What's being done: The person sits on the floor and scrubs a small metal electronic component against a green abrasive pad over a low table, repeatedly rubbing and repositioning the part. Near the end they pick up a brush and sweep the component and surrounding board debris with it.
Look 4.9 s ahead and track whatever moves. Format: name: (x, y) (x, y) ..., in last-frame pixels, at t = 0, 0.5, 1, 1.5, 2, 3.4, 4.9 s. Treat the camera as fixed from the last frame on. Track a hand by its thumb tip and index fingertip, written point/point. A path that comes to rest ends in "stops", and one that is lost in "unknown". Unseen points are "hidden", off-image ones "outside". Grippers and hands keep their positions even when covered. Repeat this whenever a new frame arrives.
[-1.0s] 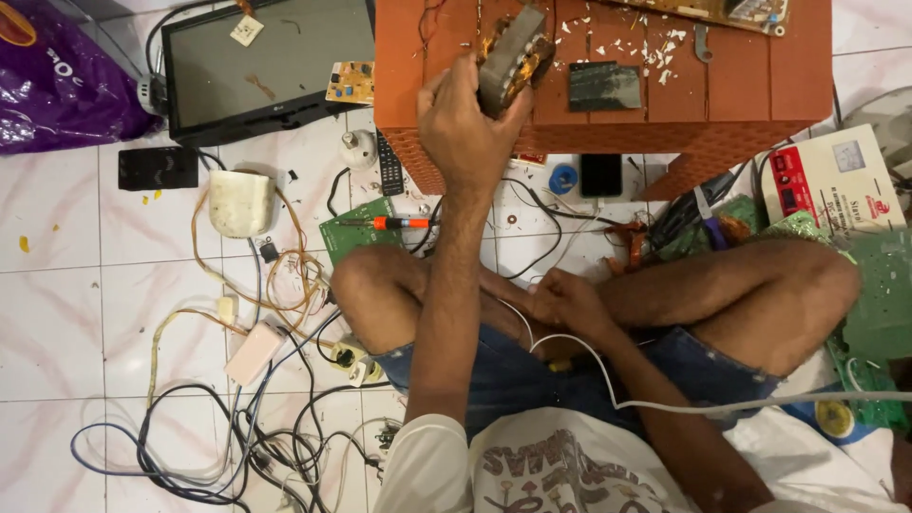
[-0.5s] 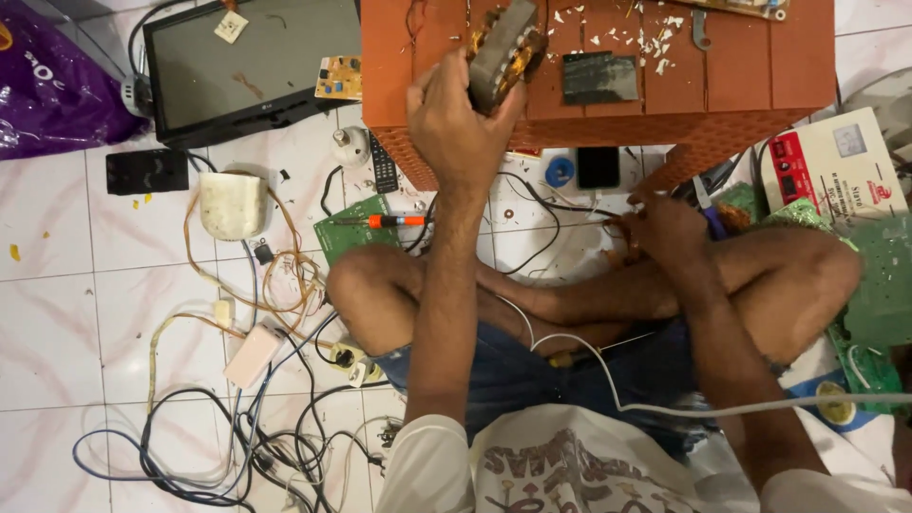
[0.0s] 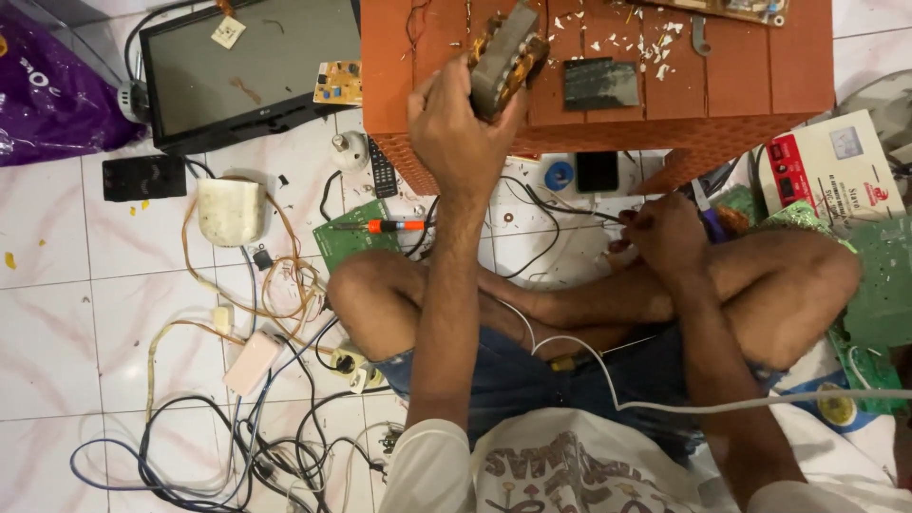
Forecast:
bundle of copper wire scrap: (624, 245) (661, 235) (650, 234) hidden hidden hidden hidden
left hand: (511, 78)/(478, 64) (506, 81)/(470, 68) (512, 84)/(474, 70) (520, 78)/(479, 59) (520, 75)/(480, 66) (520, 80)/(474, 63) (510, 80)/(458, 56)
right hand: (627, 228)/(641, 229) (692, 203)/(675, 204) (673, 205)/(644, 199) (657, 210)/(658, 201) (623, 241)/(631, 242) (609, 232)/(618, 226) (548, 142)/(544, 144)

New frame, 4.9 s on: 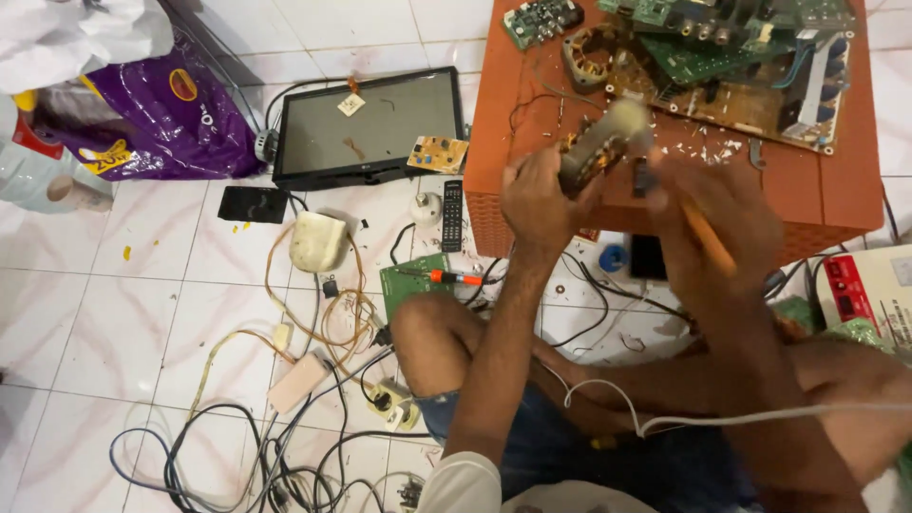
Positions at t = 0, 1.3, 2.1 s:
paintbrush with orange handle: (675, 192) (706, 161) (622, 238)
left hand: (603, 174)/(565, 150) (619, 155)/(585, 102) (611, 152)/(578, 103)
right hand: (641, 220)/(640, 220) (674, 191)/(678, 155) (622, 251)/(614, 235)

